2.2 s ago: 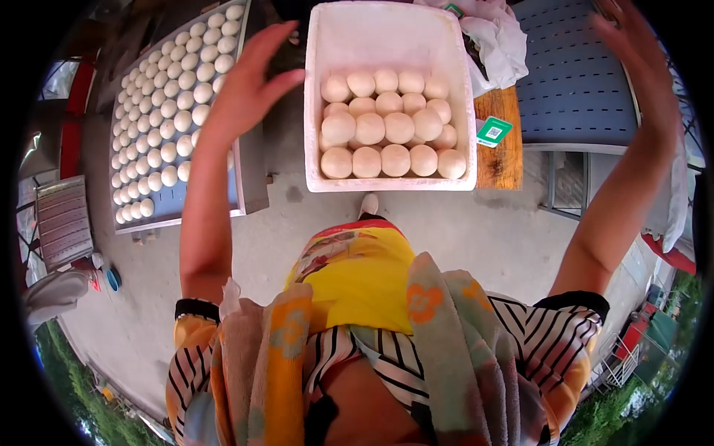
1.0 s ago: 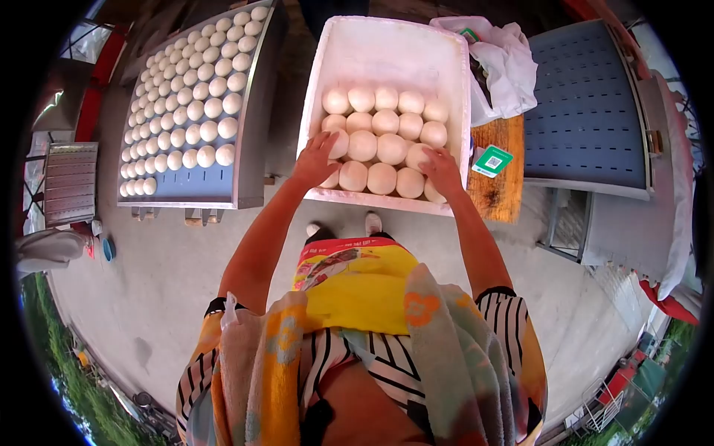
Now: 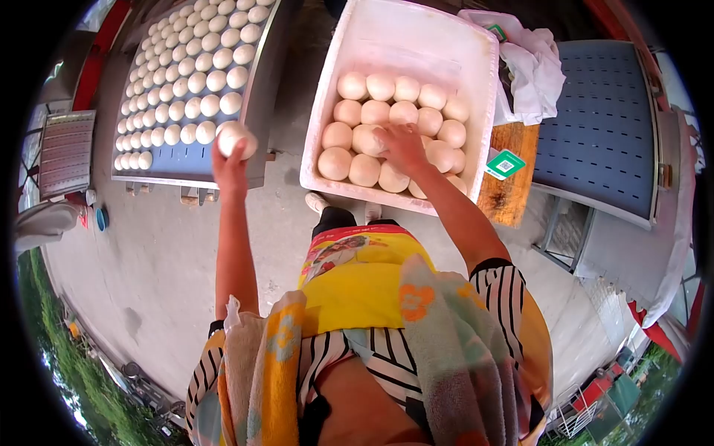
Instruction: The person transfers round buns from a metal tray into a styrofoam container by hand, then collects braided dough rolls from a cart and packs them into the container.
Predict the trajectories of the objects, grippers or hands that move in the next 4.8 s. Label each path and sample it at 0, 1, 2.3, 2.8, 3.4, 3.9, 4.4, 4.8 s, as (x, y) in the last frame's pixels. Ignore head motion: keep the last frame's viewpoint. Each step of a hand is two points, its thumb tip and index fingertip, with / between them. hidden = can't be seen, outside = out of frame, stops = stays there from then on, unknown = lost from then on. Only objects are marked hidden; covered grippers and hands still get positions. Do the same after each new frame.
round white bun: (235, 140) (220, 154) stops
left hand: (241, 141)/(228, 130) (227, 161)/(209, 143) (359, 97)/(365, 79) (353, 92)/(357, 78) (356, 101)/(358, 77) (236, 265)/(217, 249) (247, 288)/(233, 279) (260, 257)/(245, 242)
right hand: (381, 156)/(375, 133) (288, 263)/(288, 249) (376, 100)/(378, 75) (372, 95)/(372, 81) (372, 92)/(379, 71) (378, 61)/(382, 46) (350, 86)/(353, 78) (348, 78)/(349, 63)

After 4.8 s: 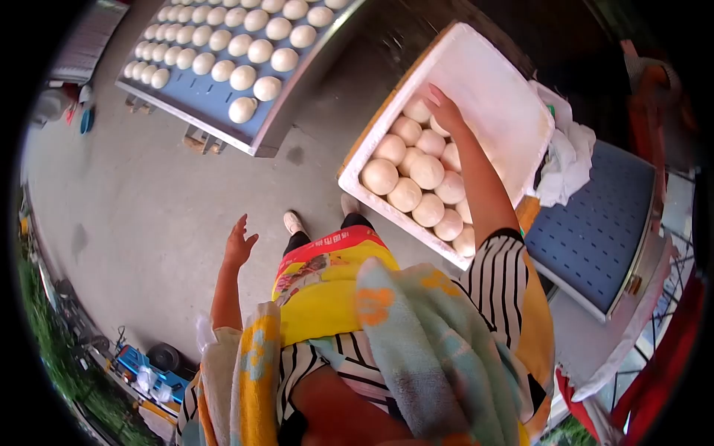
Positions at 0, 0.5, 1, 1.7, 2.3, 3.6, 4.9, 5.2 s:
left hand: (255, 237)/(243, 214) (246, 272)/(230, 260) (196, 298)/(196, 289) (126, 273)/(129, 267) (104, 262)/(104, 259) (77, 287)/(79, 289) (38, 260)/(39, 260) (42, 267)/(44, 268)
right hand: (424, 98)/(428, 84) (387, 56)/(391, 37) (201, 263)/(203, 239) (126, 246)/(131, 229) (89, 215)/(96, 202) (50, 252)/(52, 249) (41, 236)/(42, 233) (39, 242)/(40, 239)

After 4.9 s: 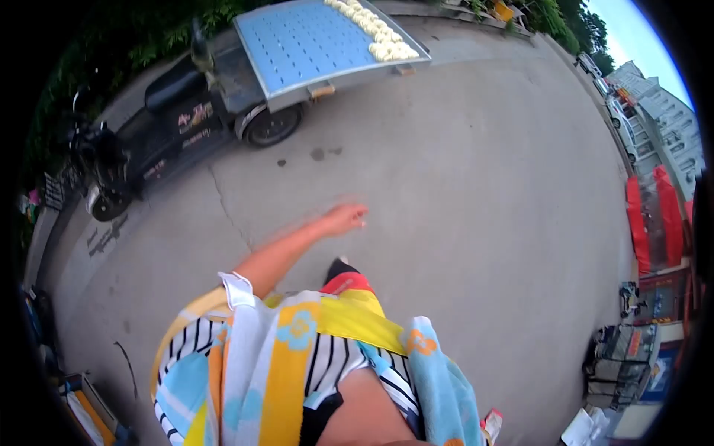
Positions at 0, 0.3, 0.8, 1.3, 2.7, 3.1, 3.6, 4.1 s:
bunch of braided dough rolls: (390, 51) (390, 51) (390, 51) (390, 51) (370, 53) (369, 48) (369, 50) (366, 56)
left hand: (360, 229)/(362, 214) (331, 173)/(324, 166) (394, 56)/(390, 50) (384, 51)/(380, 45) (363, 55)/(365, 43) (364, 52)/(365, 40) (374, 53)/(374, 43) (383, 55)/(382, 46)
right hand: (403, 332)/(407, 330) (431, 206)/(434, 204) (430, 89)/(430, 88) (388, 51)/(386, 59) (384, 52)/(379, 47) (390, 49)/(381, 40) (384, 48)/(377, 42) (392, 53)/(397, 47)

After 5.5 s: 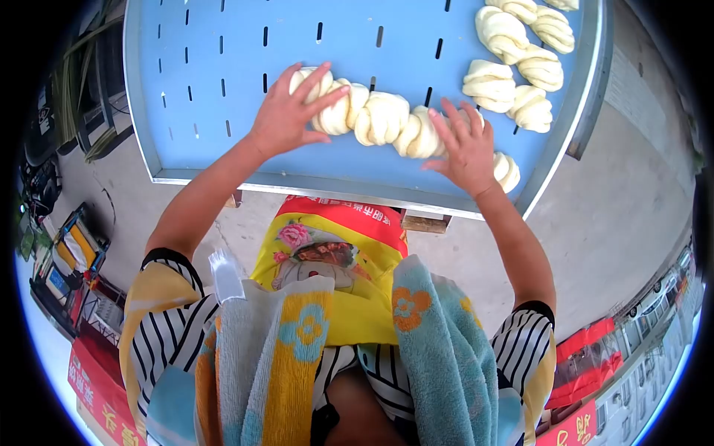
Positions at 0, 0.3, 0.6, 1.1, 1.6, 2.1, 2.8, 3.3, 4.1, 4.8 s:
bunch of braided dough rolls: (382, 118) (362, 124) (356, 124) (229, 265) (191, 322) (148, 325) (132, 328) (129, 328) (128, 331) (135, 339)
left hand: (323, 133)/(350, 93) (326, 132)/(359, 105) (325, 132)/(357, 108) (275, 298)/(283, 273) (193, 336)/(194, 319) (155, 333)/(154, 322) (136, 334)/(136, 328) (132, 332)/(132, 327) (130, 334)/(130, 331) (136, 340)/(136, 339)
right hand: (429, 165)/(429, 112) (400, 155)/(390, 115) (393, 150)/(374, 118) (313, 288)/(293, 269) (178, 318)/(185, 308) (139, 326)/(146, 321) (127, 327)/(131, 325) (125, 328)/(128, 326) (125, 331)/(128, 330) (132, 339)/(134, 339)

